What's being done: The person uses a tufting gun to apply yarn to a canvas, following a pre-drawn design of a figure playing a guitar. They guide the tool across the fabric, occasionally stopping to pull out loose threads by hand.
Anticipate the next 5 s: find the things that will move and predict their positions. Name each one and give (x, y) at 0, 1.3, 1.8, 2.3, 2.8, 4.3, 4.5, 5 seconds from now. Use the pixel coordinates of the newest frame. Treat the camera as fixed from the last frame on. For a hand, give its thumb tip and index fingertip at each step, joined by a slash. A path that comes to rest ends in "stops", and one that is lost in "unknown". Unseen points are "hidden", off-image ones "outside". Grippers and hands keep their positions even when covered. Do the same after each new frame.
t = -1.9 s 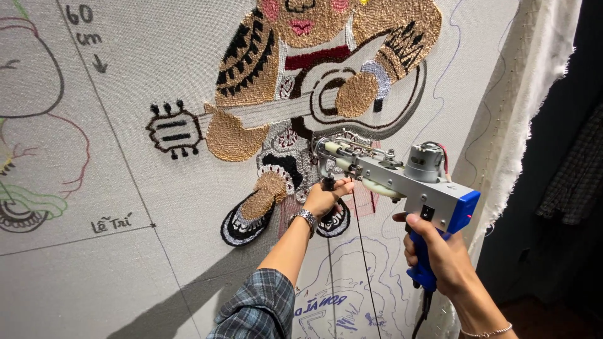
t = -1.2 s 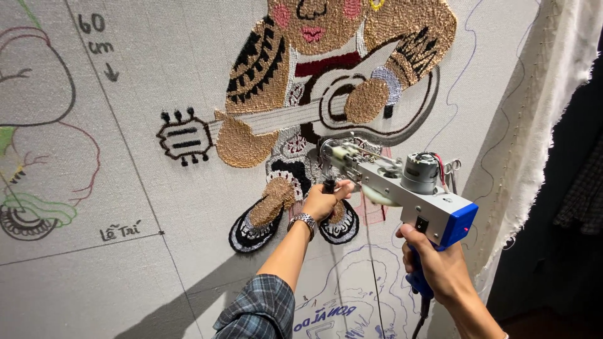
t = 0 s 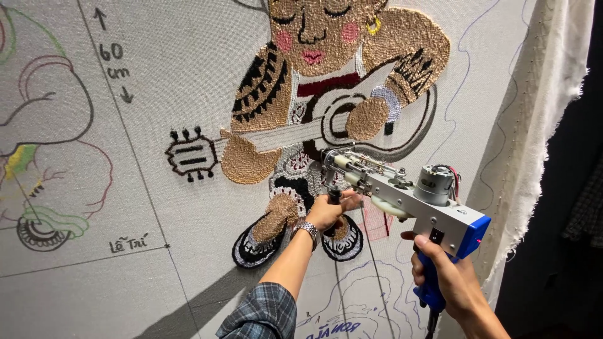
blue and silver tufting gun: (421, 209) (449, 246) (451, 243) (456, 247) (463, 247) (443, 203) (434, 202) (406, 201)
left hand: (353, 202)/(354, 193) (317, 166)/(309, 162) (319, 176)/(316, 177) (318, 155)/(306, 154) (328, 165)/(308, 153) (369, 214)/(364, 217) (365, 213)/(360, 215) (341, 203)/(328, 207)
right hand: (418, 238)/(407, 241) (464, 280)/(423, 267) (468, 279)/(428, 265) (474, 284)/(436, 270) (482, 286)/(441, 272) (462, 236)/(429, 241) (449, 231)/(423, 238) (406, 235)/(405, 237)

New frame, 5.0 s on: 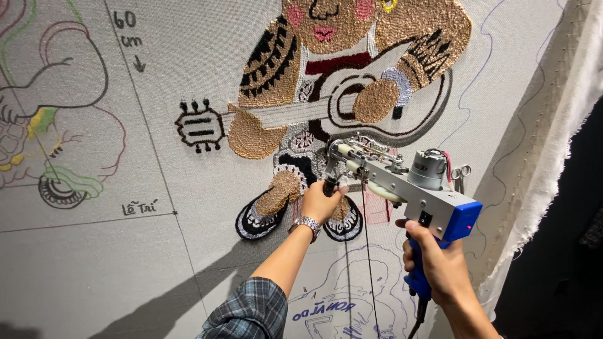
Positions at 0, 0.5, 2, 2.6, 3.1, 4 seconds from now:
blue and silver tufting gun: (415, 192) (415, 191) (462, 200) (479, 208) (464, 204) (424, 194)
left hand: (349, 190)/(335, 193) (342, 183)/(334, 189) (381, 191)/(385, 188) (393, 197)/(388, 201) (385, 198)/(386, 201) (363, 187)/(361, 189)
right hand: (410, 225)/(410, 227) (411, 224)/(403, 233) (472, 237)/(440, 233) (491, 249)/(455, 240) (472, 242)/(443, 241) (418, 226)/(406, 227)

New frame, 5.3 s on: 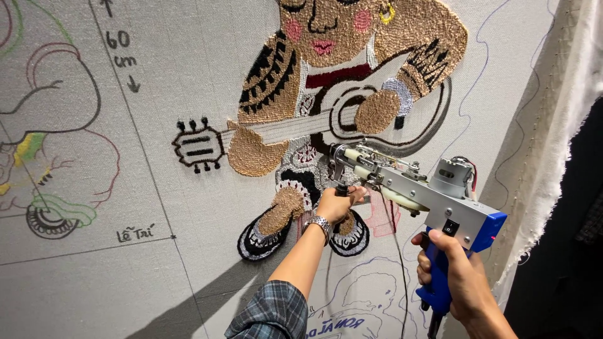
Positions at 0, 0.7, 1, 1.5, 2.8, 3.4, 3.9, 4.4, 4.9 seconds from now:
blue and silver tufting gun: (431, 200) (441, 200) (482, 215) (470, 215) (429, 204) (435, 201) (438, 200) (479, 214) (480, 217)
left hand: (364, 191)/(362, 193) (374, 196)/(370, 193) (397, 203)/(397, 207) (394, 210)/(390, 213) (368, 201)/(365, 200) (370, 197)/(368, 195) (370, 194)/(370, 193) (393, 200)/(389, 199) (397, 214)/(395, 215)
right hand: (435, 232)/(417, 245) (449, 236)/(427, 241) (496, 256)/(465, 255) (485, 254)/(457, 257) (428, 238)/(414, 242) (437, 234)/(422, 247) (441, 234)/(427, 249) (491, 254)/(467, 258) (494, 259)/(461, 256)

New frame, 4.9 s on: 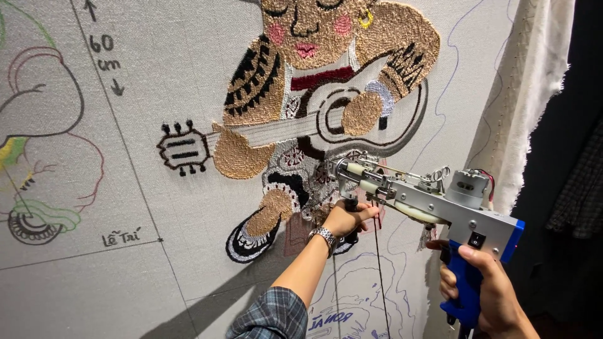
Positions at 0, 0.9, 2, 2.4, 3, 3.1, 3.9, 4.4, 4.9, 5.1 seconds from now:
blue and silver tufting gun: (450, 210) (434, 211) (475, 220) (475, 217) (459, 213) (458, 211) (441, 204) (410, 201) (416, 204) (418, 203)
left hand: (376, 210)/(374, 212) (367, 207)/(364, 205) (318, 162)/(316, 164) (330, 178)/(327, 178) (377, 211)/(373, 203) (375, 209)/(372, 206) (370, 207)/(366, 209) (350, 199)/(345, 204) (351, 197)/(345, 199) (352, 197)/(347, 199)
right hand: (463, 249)/(434, 248) (442, 244)/(416, 243) (494, 260)/(450, 252) (497, 258)/(454, 250) (477, 253)/(440, 248) (474, 251)/(442, 248) (456, 238)/(430, 242) (409, 234)/(400, 238) (417, 236)/(405, 248) (419, 234)/(406, 248)

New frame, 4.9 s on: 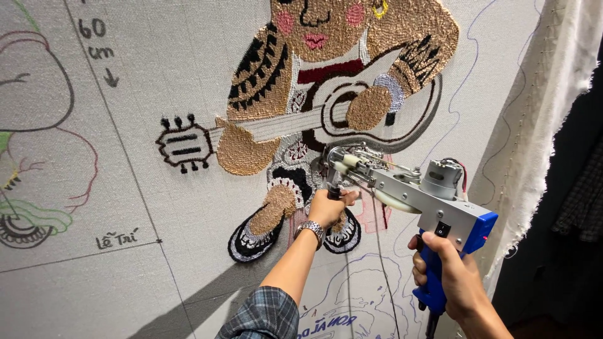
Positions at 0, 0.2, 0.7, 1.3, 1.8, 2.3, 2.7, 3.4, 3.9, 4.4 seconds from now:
blue and silver tufting gun: (426, 202) (427, 202) (429, 200) (455, 208) (481, 219) (462, 215) (451, 210) (430, 198) (423, 209) (424, 208)
left hand: (357, 193)/(350, 195) (358, 193)/(353, 195) (359, 191)/(354, 193) (376, 198)/(369, 191) (390, 211)/(384, 213) (385, 212)/(383, 211) (380, 208)/(378, 206) (361, 196)/(358, 193) stops
right hand: (428, 236)/(415, 248) (430, 234)/(415, 248) (433, 232)/(416, 245) (466, 247)/(432, 244) (496, 261)/(455, 255) (479, 255)/(447, 255) (464, 248)/(433, 251) (438, 230)/(409, 238) (425, 243)/(413, 250) (424, 243)/(413, 250)

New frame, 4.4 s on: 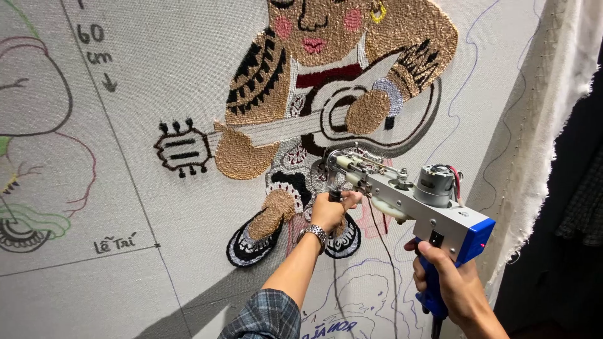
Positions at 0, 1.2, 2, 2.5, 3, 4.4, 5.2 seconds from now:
blue and silver tufting gun: (422, 210) (442, 207) (473, 216) (467, 214) (434, 208) (426, 205) (432, 204)
left hand: (359, 196)/(356, 196) (372, 195)/(366, 194) (388, 214)/(382, 215) (387, 216)/(382, 213) (372, 204)/(369, 204) (363, 197)/(354, 200) (364, 193)/(354, 200)
right hand: (421, 245)/(411, 251) (451, 242)/(423, 242) (496, 258)/(454, 252) (486, 254)/(450, 250) (442, 246)/(422, 243) (430, 241)/(416, 252) (435, 239)/(417, 251)

